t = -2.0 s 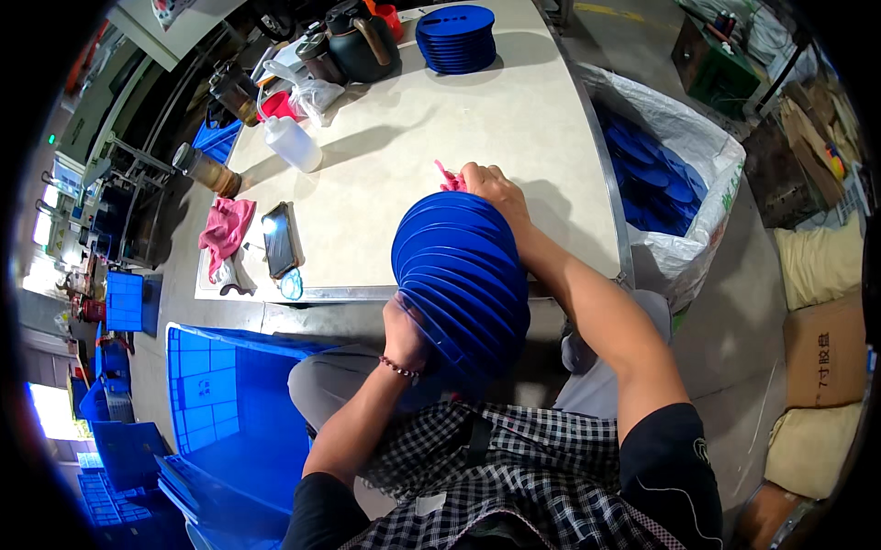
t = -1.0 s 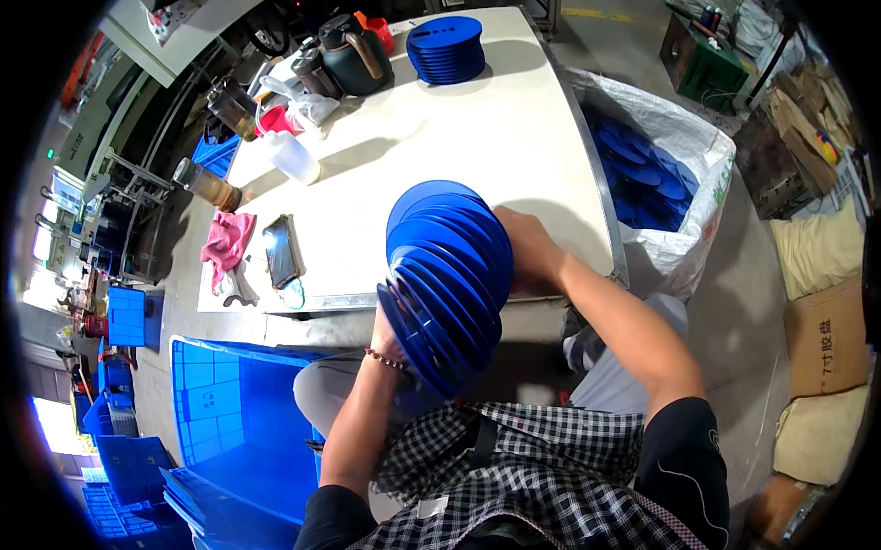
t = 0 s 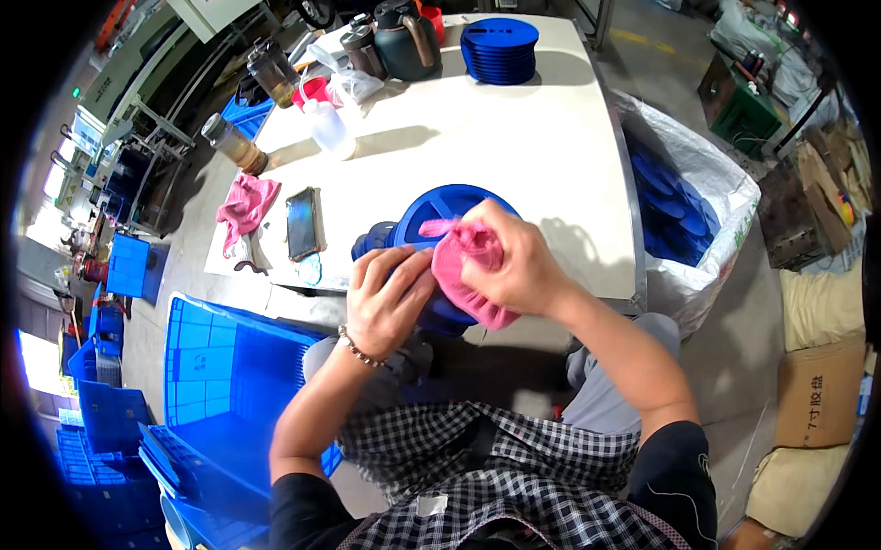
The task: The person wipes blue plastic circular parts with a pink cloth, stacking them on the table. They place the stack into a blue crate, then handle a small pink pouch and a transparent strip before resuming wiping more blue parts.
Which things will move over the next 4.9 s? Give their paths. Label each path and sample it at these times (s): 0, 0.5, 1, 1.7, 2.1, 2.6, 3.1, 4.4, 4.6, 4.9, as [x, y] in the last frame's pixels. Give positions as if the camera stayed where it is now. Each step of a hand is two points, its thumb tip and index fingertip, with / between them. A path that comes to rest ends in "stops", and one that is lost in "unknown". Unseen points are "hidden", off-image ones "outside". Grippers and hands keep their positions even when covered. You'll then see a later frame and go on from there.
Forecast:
stack of blue plastic discs: [429, 241] [494, 275] [496, 269] [298, 325] [224, 447] [276, 436] [285, 413] [301, 396] [296, 404] [300, 409]
knotted pink cloth pouch: [468, 268] [489, 188] [513, 233] [534, 227] [528, 234] [555, 225] [558, 225] [569, 215] [561, 215] [561, 217]
left hand: [425, 286]/[435, 269] [441, 304]/[455, 295] [425, 269]/[443, 256] [247, 286]/[253, 263] [214, 420]/[212, 417] [283, 434]/[281, 434] [314, 397]/[315, 416] [308, 398]/[308, 403] [301, 393]/[302, 404] [288, 393]/[286, 394]
right hand: [470, 243]/[479, 217] [465, 175]/[477, 157] [508, 224]/[521, 208] [527, 208]/[533, 185] [521, 211]/[523, 195] [554, 199]/[555, 181] [559, 198]/[560, 185] [569, 186]/[575, 174] [563, 188]/[569, 175] [559, 190]/[566, 177]

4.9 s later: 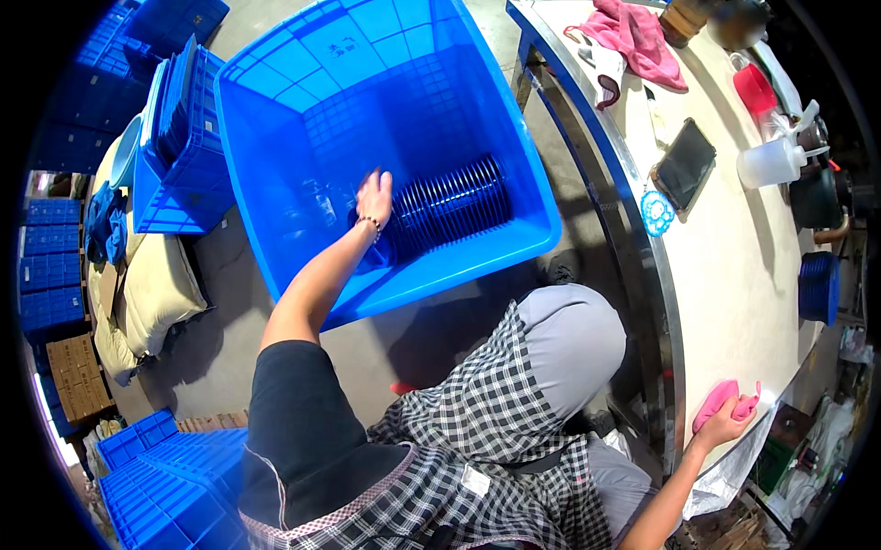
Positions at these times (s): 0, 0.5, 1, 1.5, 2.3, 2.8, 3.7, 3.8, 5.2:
knotted pink cloth pouch: [720, 407] [718, 405] [714, 391] [742, 411] stops
left hand: [386, 173]/[377, 167] [459, 153]/[452, 135] [694, 444]/[725, 415] [756, 460]/[778, 416] [750, 457]/[756, 452] [752, 463]/[753, 461] [744, 470]/[754, 448] [746, 466]/[759, 441] [748, 430]/[777, 420]
right hand: [738, 397]/[746, 396] [733, 395]/[744, 394] [725, 377]/[743, 372] [719, 478]/[742, 443] [731, 479]/[732, 450] [736, 482]/[736, 445] [725, 467]/[724, 450] [724, 464]/[724, 449] [742, 440]/[728, 420]

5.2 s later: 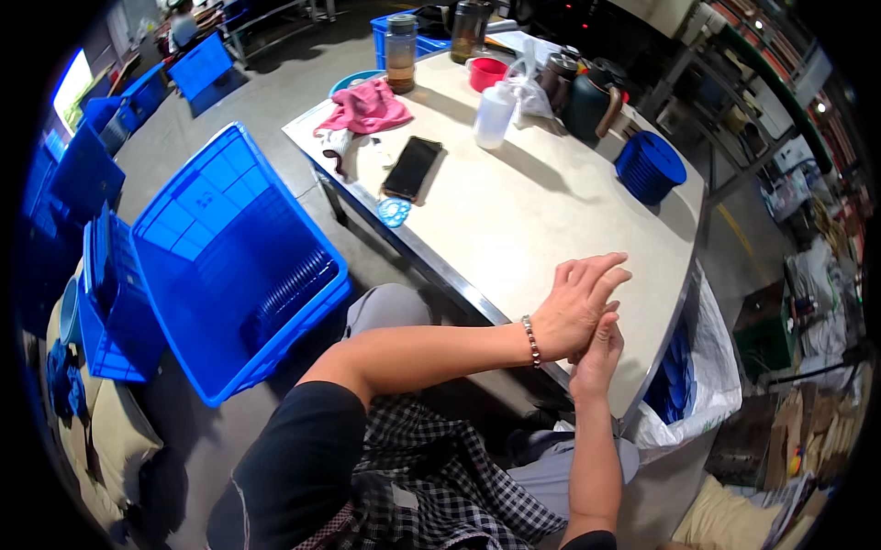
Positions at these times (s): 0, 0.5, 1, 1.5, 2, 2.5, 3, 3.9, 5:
dark green thermos jug: [592, 106] [592, 106] [592, 106] [592, 106] [584, 96] [574, 103] stops
blue and orange tape dispenser: hidden hidden hidden [616, 76] [616, 76] [616, 76] [602, 82] [663, 117] [640, 236]
left hand: [612, 306]/[625, 271] [610, 297]/[612, 280] [564, 227]/[562, 194] [518, 190]/[518, 184] [506, 186]/[508, 184] [507, 189]/[508, 187] [510, 199]/[514, 191] [543, 172]/[542, 166] [547, 146]/[541, 161]
right hand: [604, 317]/[584, 315] [589, 322]/[582, 298] [634, 300]/[632, 302] [641, 155]/[635, 158] [581, 106]/[590, 116] [625, 88]/[620, 93] [585, 66]/[573, 77] [700, 125]/[700, 121] [645, 250]/[675, 242]

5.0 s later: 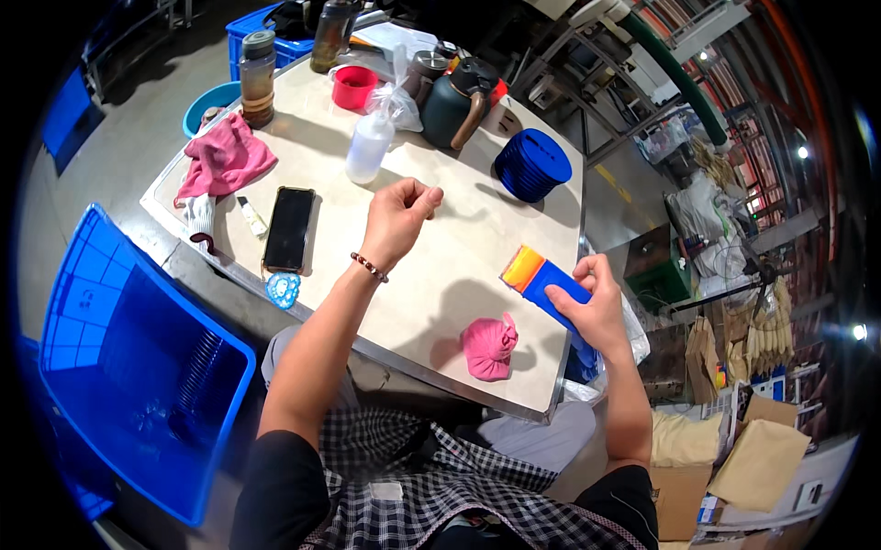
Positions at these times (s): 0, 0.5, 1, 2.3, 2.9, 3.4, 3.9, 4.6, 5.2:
blue and orange tape dispenser: [548, 286] [511, 244] [513, 65] [513, 99] [513, 99] [513, 99] [513, 99] [513, 99] hidden
transparent tape strip: hidden hidden hidden [554, 336] [556, 339] [554, 333] [549, 315] [558, 342] [549, 366]
left hand: [438, 189]/[431, 204] [481, 269]/[471, 268] [424, 247]/[417, 244] [538, 350]/[553, 330] [550, 332]/[545, 308] [545, 322]/[540, 319] [548, 305]/[549, 297] [502, 259]/[506, 244] [545, 361]/[545, 352]
right hand: [551, 287]/[578, 272] [498, 240]/[516, 226] [513, 69]/[530, 67] [553, 342]/[556, 340] [566, 348]/[565, 347] [574, 341]/[574, 321] [574, 336]/[539, 313] [575, 339]/[576, 339] [553, 374]/[559, 368]

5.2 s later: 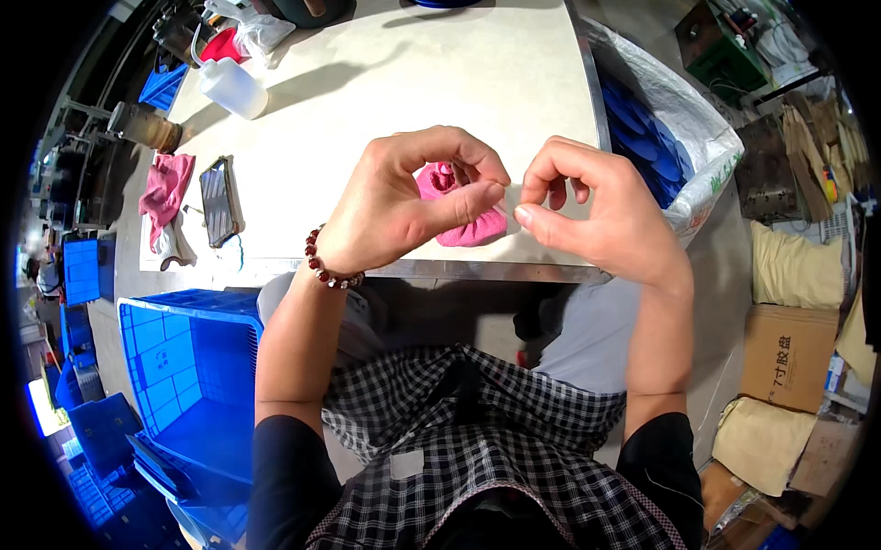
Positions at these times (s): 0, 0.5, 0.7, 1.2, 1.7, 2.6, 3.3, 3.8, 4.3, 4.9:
transparent tape strip: [512, 201] [517, 190] [535, 192] [532, 190] [523, 182] [514, 177] [508, 179] [507, 174] [490, 155] [454, 143]
left hand: [496, 195]/[493, 178] [490, 171]/[483, 153] [510, 184]/[505, 154] [499, 187]/[503, 129] [497, 194]/[496, 176] [489, 191]/[487, 178] [479, 153]/[492, 157] [461, 147]/[474, 126] [423, 120]/[440, 95] [359, 95]/[370, 71]
right hand: [528, 213]/[538, 199] [543, 189]/[554, 120] [558, 172]/[566, 162] [552, 173]/[565, 168] [531, 186]/[544, 176] [531, 181]/[535, 175] [522, 184]/[537, 163] [530, 189]/[550, 167] [522, 199]/[537, 178] [501, 216]/[513, 198]

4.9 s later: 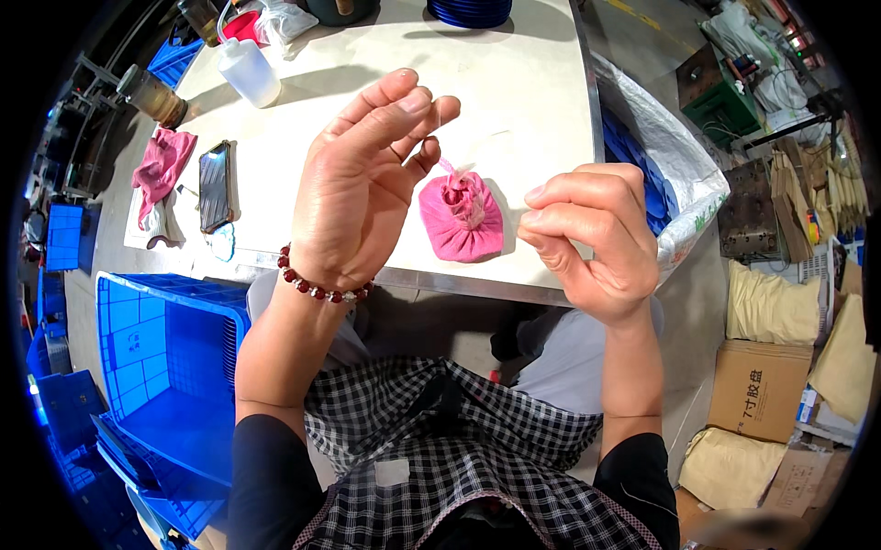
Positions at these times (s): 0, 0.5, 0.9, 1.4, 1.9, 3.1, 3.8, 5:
transparent tape strip: [485, 162] [443, 137] [341, 72] [530, 235] [480, 320] [489, 200] [488, 244] hidden
left hand: [403, 100]/[413, 80] [338, 79]/[342, 53] [282, 73]/[289, 52] [378, 73]/[362, 26] [493, 173]/[469, 65] [521, 225]/[522, 114] [533, 239]/[547, 99] [485, 143]/[318, 19]
right hand: [516, 236]/[531, 220] [510, 255]/[527, 236] [558, 258]/[568, 240] [637, 255]/[641, 226] [531, 302]/[550, 278] [488, 213]/[509, 191] [479, 246]/[489, 205] [431, 272]/[417, 252]

